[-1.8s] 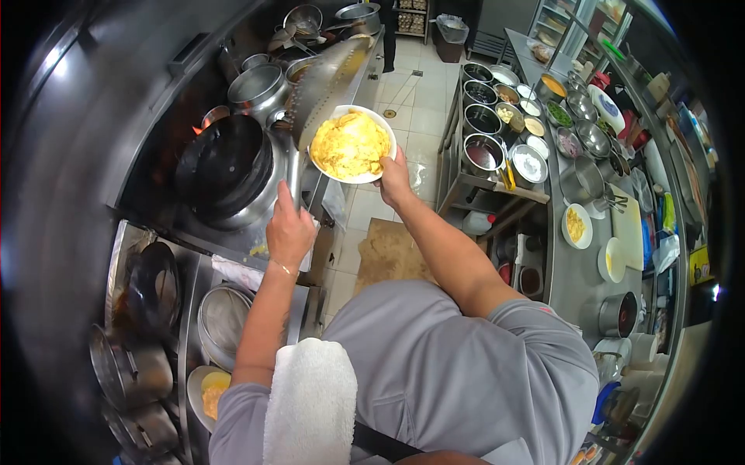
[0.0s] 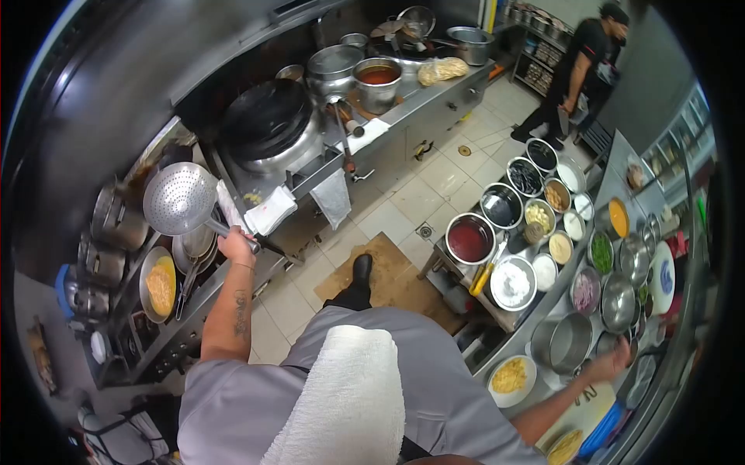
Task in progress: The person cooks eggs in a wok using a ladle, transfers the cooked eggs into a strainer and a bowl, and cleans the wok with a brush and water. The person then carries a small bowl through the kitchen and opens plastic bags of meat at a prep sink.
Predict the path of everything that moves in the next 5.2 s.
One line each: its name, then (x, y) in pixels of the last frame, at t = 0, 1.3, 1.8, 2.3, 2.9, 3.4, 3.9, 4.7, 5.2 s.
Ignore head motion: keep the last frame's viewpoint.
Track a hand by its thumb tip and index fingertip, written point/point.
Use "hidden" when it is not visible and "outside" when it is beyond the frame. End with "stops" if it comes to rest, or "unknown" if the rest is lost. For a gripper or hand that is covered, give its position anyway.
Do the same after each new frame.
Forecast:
large perforated metal strainer: (180, 199) (214, 111) (248, 88) (249, 91) (264, 79) (258, 88) (242, 92) (256, 88) (246, 88)
long metal ladle with wooden grip: (334, 98) (299, 46) (245, 54) (306, 29) (278, 39) (309, 24) (325, 37) (299, 34) (301, 47)
left hand: (238, 226)/(234, 228) (235, 151)/(233, 151) (251, 114)/(252, 117) (251, 126)/(246, 127) (264, 107)/(264, 109) (266, 118)/(263, 120) (256, 126)/(251, 128) (261, 120)/(261, 122) (252, 118)/(250, 120)
right hand: (614, 355)/(619, 346) (322, 70)/(322, 70) (285, 73)/(289, 72) (335, 66)/(335, 56) (311, 58)/(310, 57) (341, 60)/(339, 48) (343, 50)/(347, 49) (332, 65)/(329, 53) (320, 56)/(323, 56)

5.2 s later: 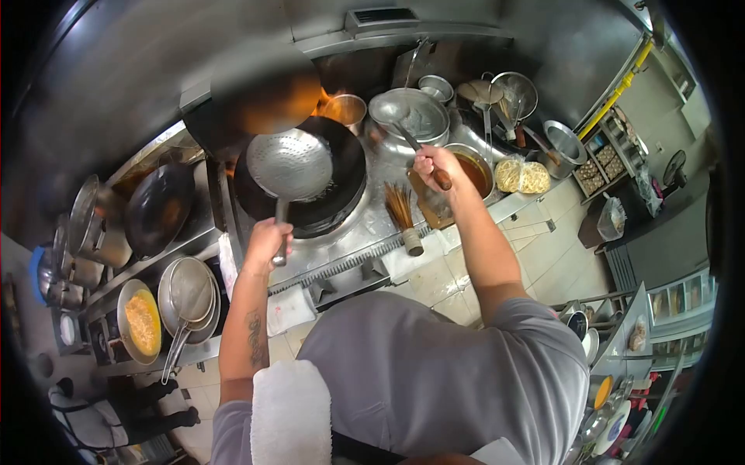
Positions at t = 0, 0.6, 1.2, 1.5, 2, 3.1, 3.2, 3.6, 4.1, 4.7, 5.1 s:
large perforated metal strainer: (290, 164) (304, 159) (259, 173) (293, 181) (289, 178) (263, 158) (243, 163) (217, 248) (259, 272) (260, 266) (260, 265)
long metal ladle with wooden grip: (389, 109) (373, 114) (395, 177) stops
bamboo wok brush: (404, 220) (404, 220) (404, 220) (354, 153) (283, 196) (298, 191) (304, 176) (290, 155) (329, 164) (272, 168) (352, 150)
left hand: (290, 226)/(287, 229) (303, 213)/(302, 216) (263, 224)/(246, 210) (287, 226)/(286, 229) (282, 227)/(280, 231) (252, 242)/(237, 220) (242, 253)/(222, 228) (244, 323)/(226, 308) (279, 338)/(273, 326) (247, 288)/(240, 276) (311, 243)/(312, 229)
right hand: (417, 151)/(422, 154) (415, 222)/(416, 191) (397, 245)/(410, 223) (379, 187)/(373, 158) (310, 191)/(305, 188) (320, 184)/(322, 185) (318, 181)/(320, 182) (290, 171)/(296, 163) (336, 170)/(336, 166) (276, 184)/(281, 176) (371, 161)/(370, 154)

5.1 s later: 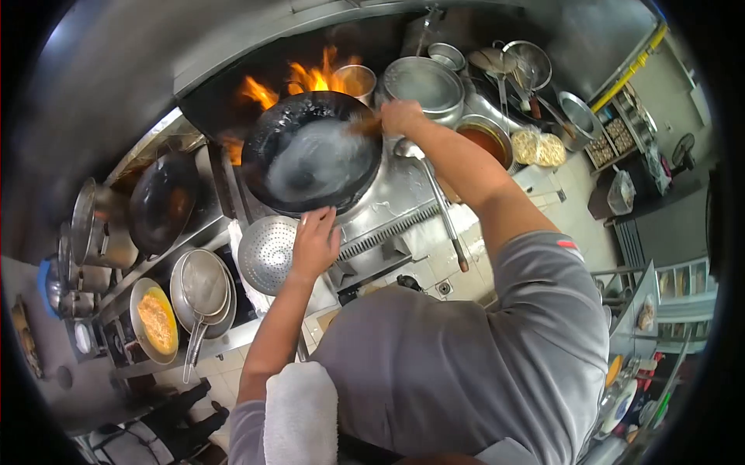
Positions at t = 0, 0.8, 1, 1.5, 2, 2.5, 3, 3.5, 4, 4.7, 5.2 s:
bamboo wok brush: (368, 124) (425, 200) (425, 200) (425, 200) (425, 200) (425, 200) (425, 200) (427, 214) (327, 134) (329, 160) (333, 122)
large black wok: (311, 155) (314, 152) (311, 150) (303, 112) (254, 101) (265, 106) (312, 153) stops
left hand: (334, 229)/(334, 215) (362, 196)/(350, 205) (358, 191)/(348, 202) (303, 110)/(290, 123) (232, 66)/(222, 79) (272, 82)/(262, 100) (357, 192)/(347, 202) (353, 207)/(345, 200) (342, 210)/(344, 202) (345, 219)/(346, 212) (347, 221)/(342, 206)
right hand: (390, 136)/(389, 128) (421, 276)/(421, 265) (421, 268)/(419, 255) (481, 281)/(485, 271) (482, 268)/(481, 269) (417, 258)/(416, 259) (419, 263)/(422, 261) (439, 232)/(441, 204) (343, 149)/(339, 144) (350, 155)/(343, 152) (361, 134)/(357, 123)

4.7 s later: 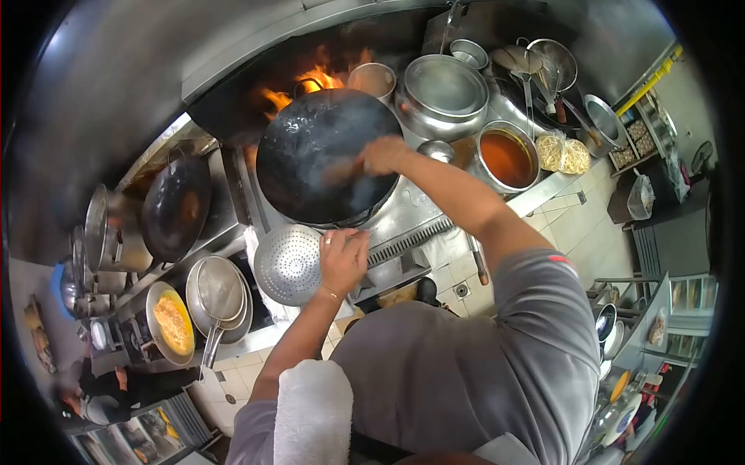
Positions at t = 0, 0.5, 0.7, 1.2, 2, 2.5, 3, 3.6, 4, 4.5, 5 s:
long metal ladle with wooden grip: (435, 152) (435, 152) (435, 152) (435, 152) (458, 78) (457, 93) (439, 152) stops
bamboo wok brush: (347, 170) (351, 129) (380, 112) (439, 211) stops
left hand: (364, 240)/(365, 233) (366, 240)/(361, 225) (370, 226)/(363, 218) (379, 218)/(373, 222) (380, 216)/(375, 215) (380, 216)/(375, 216) (381, 215)/(377, 213) (383, 217)/(378, 216) (384, 218)/(378, 217) (388, 223)/(389, 204) (477, 338)/(495, 330)
right hand: (370, 168)/(362, 163) (381, 146)/(377, 133) (394, 144)/(395, 126) (464, 237)/(473, 222) (475, 162)/(483, 142) (508, 199)/(507, 174) (484, 258)/(483, 238) (442, 265)/(442, 266) (441, 265)/(442, 262) (442, 299)/(445, 292) (481, 423)/(482, 417)

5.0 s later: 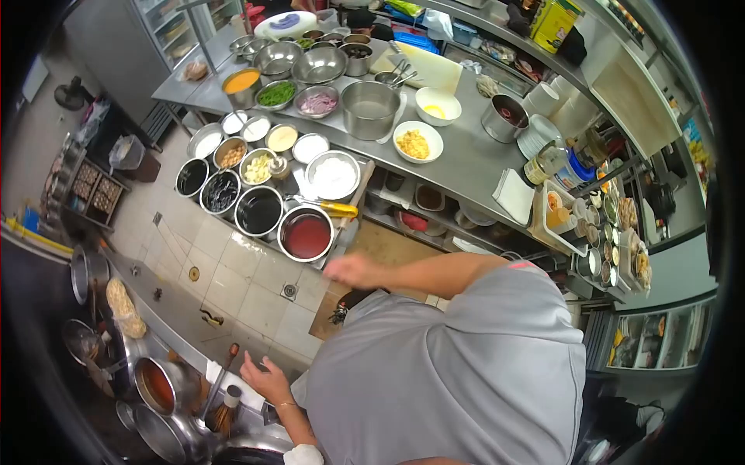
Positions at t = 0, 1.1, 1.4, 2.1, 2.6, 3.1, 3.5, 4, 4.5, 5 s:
white bowl with scrambled egg pieces: (417, 143) (451, 68) (446, 70) hidden hidden hidden hidden hidden hidden hidden
white bowl with raw egg residue: (438, 107) (438, 107) (438, 107) (441, 76) (233, 117) (120, 221) (126, 181) (149, 148) (140, 122) (137, 83)
left hand: (264, 362)/(245, 354) (362, 320)/(357, 317) (376, 325)/(369, 325) (265, 342)/(254, 335) (236, 357)/(236, 359) (220, 365)/(224, 369) (59, 227)/(59, 231) (46, 164)/(48, 164) (77, 105)/(78, 104) (94, 84)/(95, 82)
right hand: (336, 272)/(332, 272) (463, 77)/(459, 79) (459, 85)/(457, 89) (450, 94)/(448, 91) (251, 134)/(249, 132) (122, 208)/(121, 212) (126, 169)/(126, 173) (146, 149)/(149, 149) (137, 121)/(141, 121) (138, 77)/(140, 77)

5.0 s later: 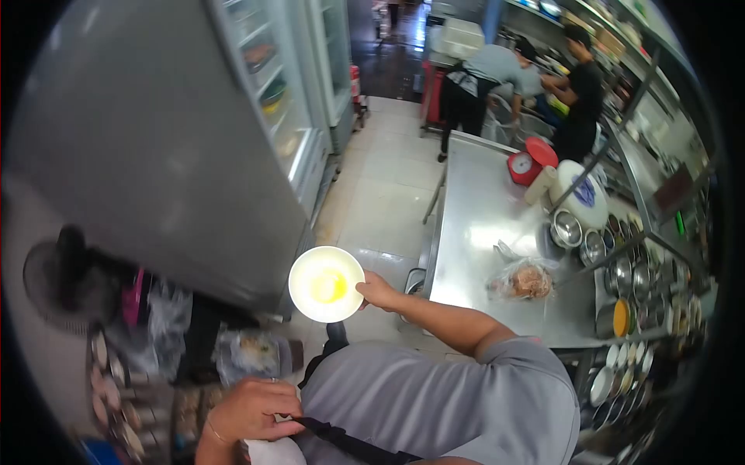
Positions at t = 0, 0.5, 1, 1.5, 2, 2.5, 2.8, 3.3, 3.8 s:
white bowl with raw egg residue: (326, 284) (400, 203) (392, 109) (379, 64) (405, 44) (407, 28) (410, 24) (412, 19) (418, 13)
left hand: (303, 429)/(295, 417) (316, 150)/(317, 156) (358, 109)/(357, 112) (366, 65)/(366, 68) (397, 38)/(398, 41) (402, 25)/(404, 27) (405, 22)/(407, 24) (407, 16)/(409, 18) (414, 11)/(415, 12)
right hand: (358, 287)/(349, 278) (408, 221)/(407, 217) (408, 111)/(405, 110) (393, 63)/(389, 64) (414, 45)/(415, 46) (421, 24)/(426, 27) (425, 24)/(430, 26) (431, 21)/(431, 23) (432, 11)/(433, 14)

